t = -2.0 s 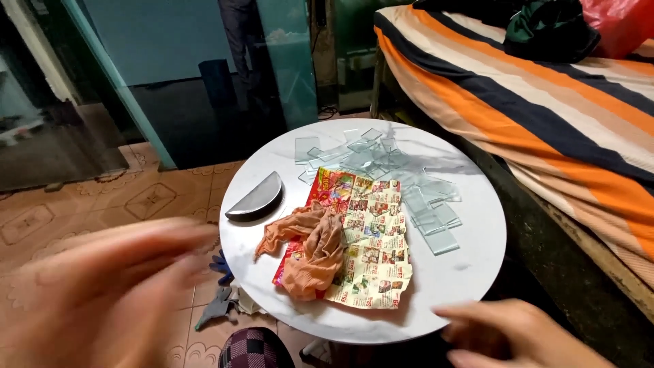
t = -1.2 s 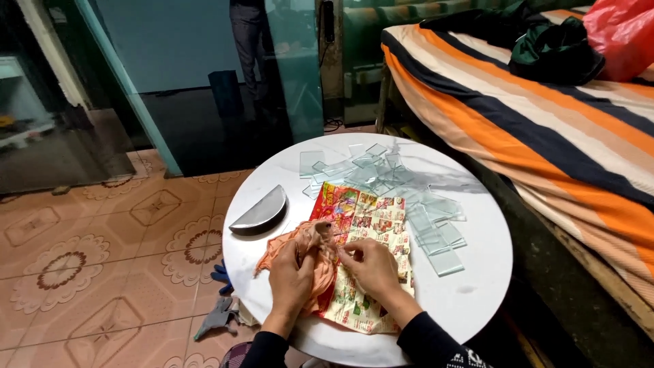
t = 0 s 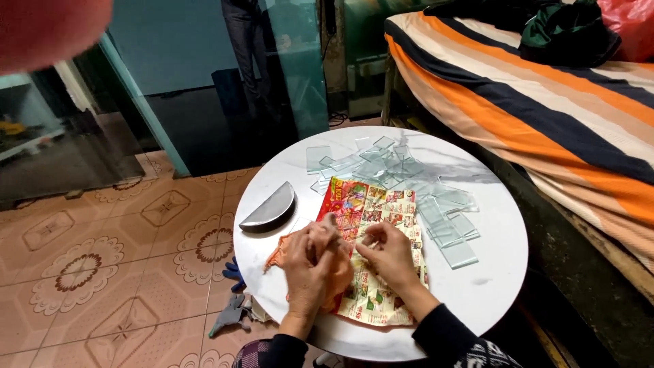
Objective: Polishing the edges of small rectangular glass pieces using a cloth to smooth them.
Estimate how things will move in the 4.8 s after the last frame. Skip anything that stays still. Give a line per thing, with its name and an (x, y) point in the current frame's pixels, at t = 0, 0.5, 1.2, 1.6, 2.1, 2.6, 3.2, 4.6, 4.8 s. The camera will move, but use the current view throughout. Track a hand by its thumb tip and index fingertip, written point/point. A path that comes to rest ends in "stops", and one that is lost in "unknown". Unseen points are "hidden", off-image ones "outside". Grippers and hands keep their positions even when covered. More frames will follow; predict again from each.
peach cloth: (325, 264) (329, 261) (337, 264) (336, 262) (342, 255) (345, 272) (341, 269) (341, 272) (350, 267)
small rectangular glass piece: (353, 241) (354, 252) (359, 252) (366, 260) (368, 261) (367, 265) (373, 250) (370, 250) (370, 263)
left hand: (335, 246)/(327, 239) (324, 257)/(317, 249) (332, 256)/(326, 253) (351, 257)/(336, 252) (347, 260)/(338, 241) (349, 255)/(336, 249) (342, 250)/(329, 253) (341, 245)/(337, 244) (363, 263)/(352, 239)
right hand: (358, 247)/(364, 239) (362, 255)/(363, 250) (368, 259)/(367, 249) (377, 256)/(377, 248) (378, 258)/(378, 249) (378, 259)/(378, 246) (392, 249)/(391, 238) (385, 252)/(385, 243) (372, 267)/(369, 256)

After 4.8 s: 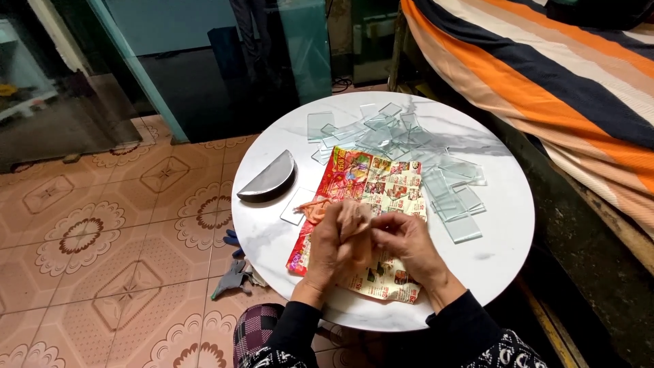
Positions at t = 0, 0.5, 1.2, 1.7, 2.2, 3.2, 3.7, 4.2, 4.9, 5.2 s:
peach cloth: (350, 233) (351, 236) (348, 242) (345, 241) (344, 239) (344, 247) (343, 238) (344, 244) (325, 242) (353, 262)
small rectangular glass piece: (370, 229) hidden hidden (362, 226) (361, 228) (360, 217) (361, 219) (379, 222) (391, 204) (337, 189)
left hand: (363, 229)/(353, 205) (361, 233)/(361, 214) (359, 226)/(355, 214) (358, 231)/(353, 218) (352, 227)/(341, 211) (346, 230)/(344, 206) (355, 220)/(352, 212) (348, 226)/(349, 215) (306, 220)/(314, 215) (355, 252)/(368, 246)
right hand: (373, 233)/(370, 223) (368, 242)/(366, 233) (369, 233)/(369, 226) (369, 232)/(369, 227) (365, 234)/(367, 233) (374, 222)/(367, 230) (368, 227)/(360, 228) (382, 235)/(379, 236) (399, 205)/(396, 208) (346, 205)/(345, 205)

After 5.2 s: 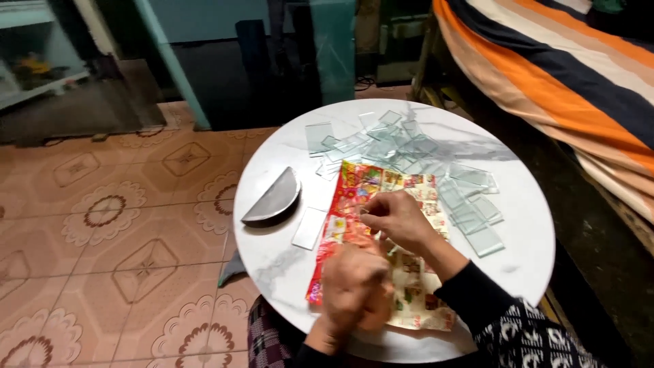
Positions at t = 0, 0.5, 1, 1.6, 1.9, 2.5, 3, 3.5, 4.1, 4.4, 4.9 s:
peach cloth: (370, 286) (372, 275) (348, 264) (353, 269) (361, 270) (368, 247) (372, 247) (374, 267) (382, 269) (373, 264) (378, 271)
small rectangular glass piece: (358, 213) (321, 196) (315, 198) stops
left hand: (373, 277)/(385, 270) (387, 276)/(386, 266) (337, 240)/(342, 242) (348, 242)/(351, 239) (357, 242)/(363, 239) (373, 221)/(366, 206) (386, 226)/(372, 213) (367, 217)/(368, 212) (402, 239)/(393, 229) (374, 228)/(363, 220) (388, 231)/(373, 217)
right hand: (363, 220)/(362, 220) (334, 204)/(334, 204) (369, 225)/(369, 217) (397, 249)/(394, 243) (394, 248)/(396, 241) (399, 235)/(395, 221) (390, 247)/(386, 233) (392, 248)/(387, 234) (410, 232)/(395, 233) (399, 243)/(387, 231) (409, 234)/(400, 227)

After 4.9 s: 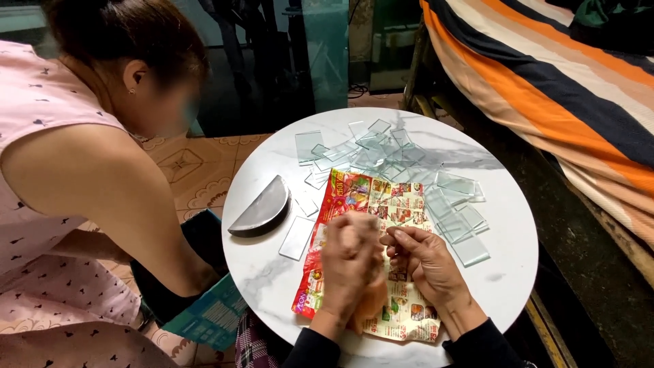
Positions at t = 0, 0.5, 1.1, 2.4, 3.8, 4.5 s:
peach cloth: (368, 274) (364, 273) (348, 267) (349, 267) (352, 266) (361, 274)
left hand: (378, 235)/(363, 221) (359, 232)/(351, 220) (327, 220)/(327, 223) (321, 230)/(338, 234) (346, 225)/(340, 218) (362, 232)/(353, 225)
right hand: (399, 237)/(390, 231) (389, 248)/(384, 239) (381, 244)/(378, 235) (365, 230)/(363, 208) (385, 243)/(381, 233) (383, 240)/(374, 242)

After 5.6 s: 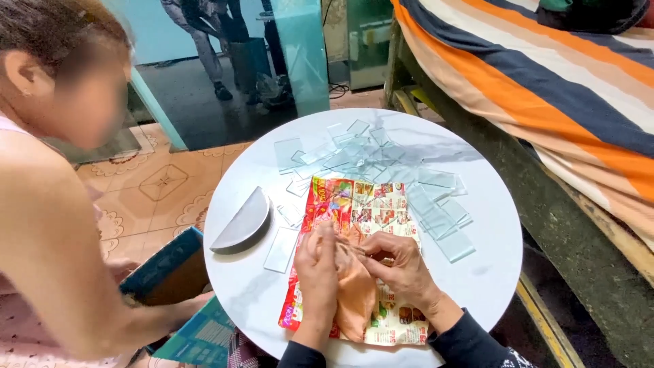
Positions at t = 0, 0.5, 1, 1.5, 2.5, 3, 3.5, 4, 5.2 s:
peach cloth: (350, 281) (352, 283) (359, 281) (362, 288) (334, 271) (324, 258) (344, 267) (350, 269) (356, 274)
small rectangular glass piece: (354, 247) (357, 245) (369, 242) (364, 241) hidden hidden hidden hidden hidden
small rectangular glass piece: hidden hidden hidden hidden hidden (377, 222) (373, 216) (364, 234) (364, 230)
left hand: (331, 230)/(341, 235) (339, 234)/(344, 232) (347, 239)/(347, 228) (363, 247)/(360, 244) (307, 232)/(313, 231) (295, 223)/(293, 230) (326, 227)/(333, 227) (348, 231)/(334, 216) (362, 244)/(363, 245)
right hand: (359, 260)/(355, 259) (365, 254)/(360, 249) (378, 240)/(373, 236) (374, 243)/(368, 247) (375, 236)/(383, 214) (377, 228)/(382, 216) (381, 226)/(378, 220) (373, 242)/(370, 238) (372, 238)/(367, 224)

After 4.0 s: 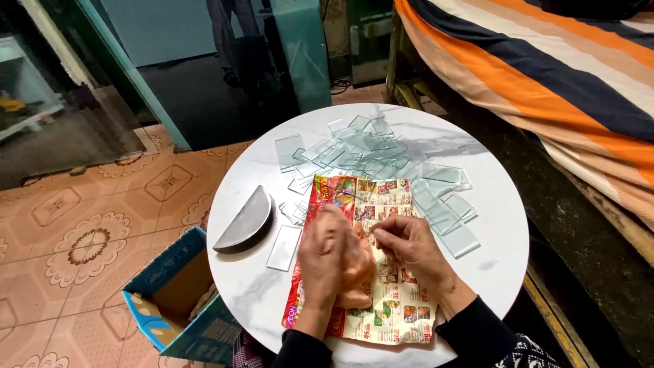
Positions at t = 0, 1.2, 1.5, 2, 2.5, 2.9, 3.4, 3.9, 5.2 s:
peach cloth: (352, 266) (357, 271) (352, 272) (358, 270) (356, 272) (336, 262) (328, 256) (354, 261) (367, 276)
rectangular glass piece: (460, 241) (460, 241) (460, 241) (460, 241) (460, 241) (455, 227) (448, 210) (442, 194) (374, 236)
left hand: (349, 228)/(335, 212) (364, 240)/(364, 242) (349, 229)/(354, 236) (356, 232)/(352, 227) (353, 234)/(353, 239) (311, 220)/(317, 242) (299, 224)/(306, 233) (351, 229)/(349, 214) (369, 237)/(358, 229)
right hand: (375, 238)/(372, 235) (374, 235)/(369, 221) (373, 241)/(372, 234) (374, 248)/(373, 248) (376, 235)/(370, 236) (412, 212)/(417, 210) (425, 216)/(433, 201) (431, 202)/(449, 180) (375, 248)/(370, 244)

